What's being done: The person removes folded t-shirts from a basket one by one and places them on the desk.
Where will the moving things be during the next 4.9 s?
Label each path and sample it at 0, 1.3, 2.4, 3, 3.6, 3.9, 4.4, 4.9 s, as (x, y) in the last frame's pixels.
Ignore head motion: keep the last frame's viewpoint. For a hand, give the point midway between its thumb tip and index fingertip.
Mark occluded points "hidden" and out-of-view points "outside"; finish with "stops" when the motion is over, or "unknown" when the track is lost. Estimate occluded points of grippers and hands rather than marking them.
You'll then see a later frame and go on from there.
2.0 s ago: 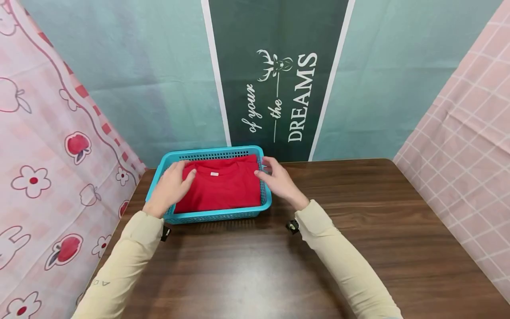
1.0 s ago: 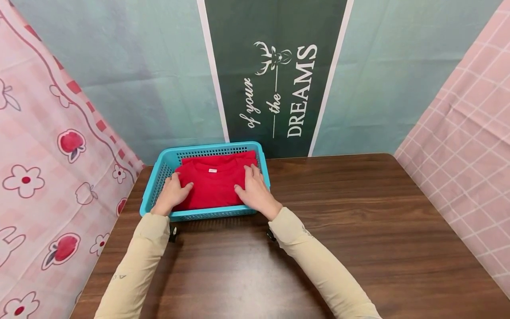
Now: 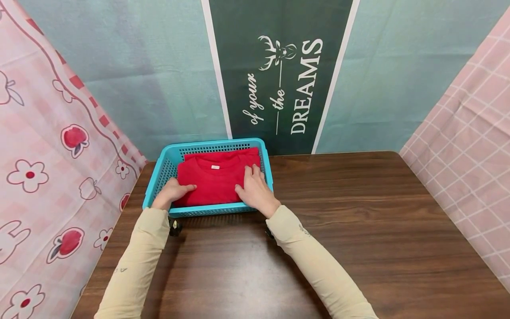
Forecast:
right hand: (245, 178) (248, 175) (244, 172) (243, 173) (242, 173) (243, 172) (243, 170) (241, 168)

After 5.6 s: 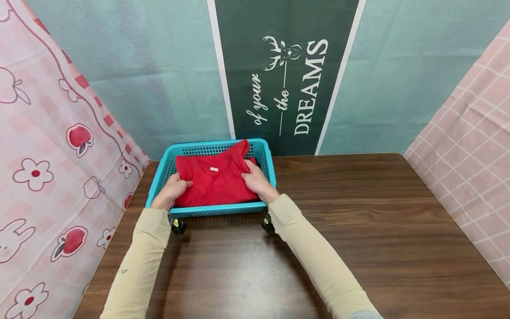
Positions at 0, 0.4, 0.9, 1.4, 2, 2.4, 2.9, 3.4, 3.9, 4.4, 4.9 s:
red t-shirt with white label: (215, 181) (215, 181) (216, 179) (217, 179) (221, 177) (228, 183) (240, 185) (246, 187) (250, 189) (257, 188) (268, 185)
left hand: (194, 180) (192, 177) (196, 177) (198, 174) (194, 175) (203, 173) (212, 175) (219, 179) (226, 178) (230, 172) (238, 170)
right hand: (244, 166) (244, 165) (244, 164) (246, 161) (259, 161) (264, 166) (276, 169) (282, 170) (283, 172) (292, 171) (306, 163)

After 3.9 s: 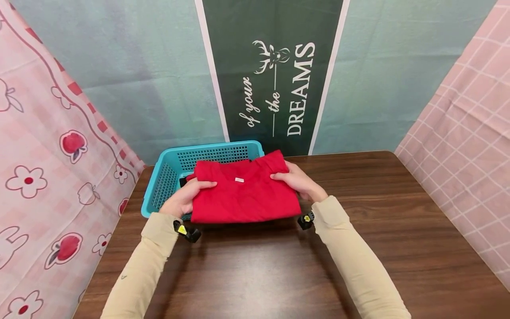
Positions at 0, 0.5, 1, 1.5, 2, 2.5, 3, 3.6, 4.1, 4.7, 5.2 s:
red t-shirt with white label: (244, 190) (251, 188) (261, 185) (270, 183) (278, 182) (288, 180) (299, 180) (311, 183) (317, 184) (319, 187) (317, 189)
left hand: (220, 180) (224, 174) (231, 171) (239, 170) (247, 169) (256, 167) (267, 164) (282, 167) (292, 176) (294, 186) (286, 193)
right hand: (276, 172) (285, 171) (298, 163) (307, 161) (315, 159) (328, 157) (339, 155) (346, 159) (351, 161) (352, 164) (351, 166)

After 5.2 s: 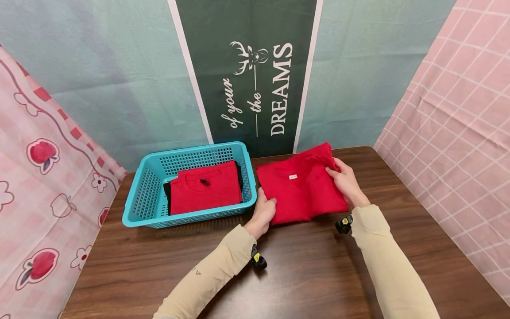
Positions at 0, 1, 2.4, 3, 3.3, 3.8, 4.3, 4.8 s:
left hand: (272, 193) (267, 194) (276, 208) (275, 203) stops
right hand: (332, 162) (331, 164) (336, 185) (334, 180) (333, 177) stops

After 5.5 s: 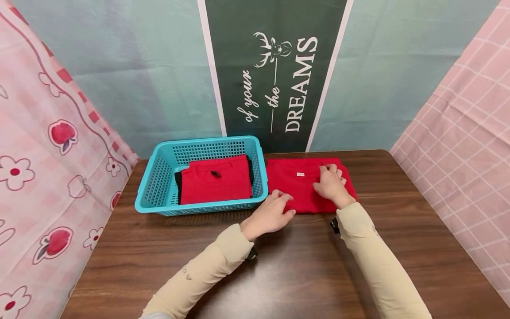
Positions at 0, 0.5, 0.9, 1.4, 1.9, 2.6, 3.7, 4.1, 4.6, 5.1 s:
left hand: (299, 208) (248, 177) (201, 175) (191, 180) stops
right hand: (324, 177) (288, 162) (253, 168) (240, 185) (242, 183) (242, 174) stops

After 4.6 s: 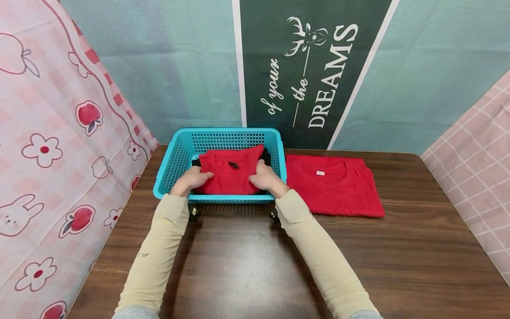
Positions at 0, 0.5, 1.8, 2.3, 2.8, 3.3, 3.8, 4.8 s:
left hand: (212, 175) (209, 173) (218, 176) (221, 173) (221, 172) (221, 172) (222, 166) (219, 161)
right hand: (260, 168) (258, 168) (253, 170) (253, 170) (254, 168) (252, 168) (250, 166) (247, 165)

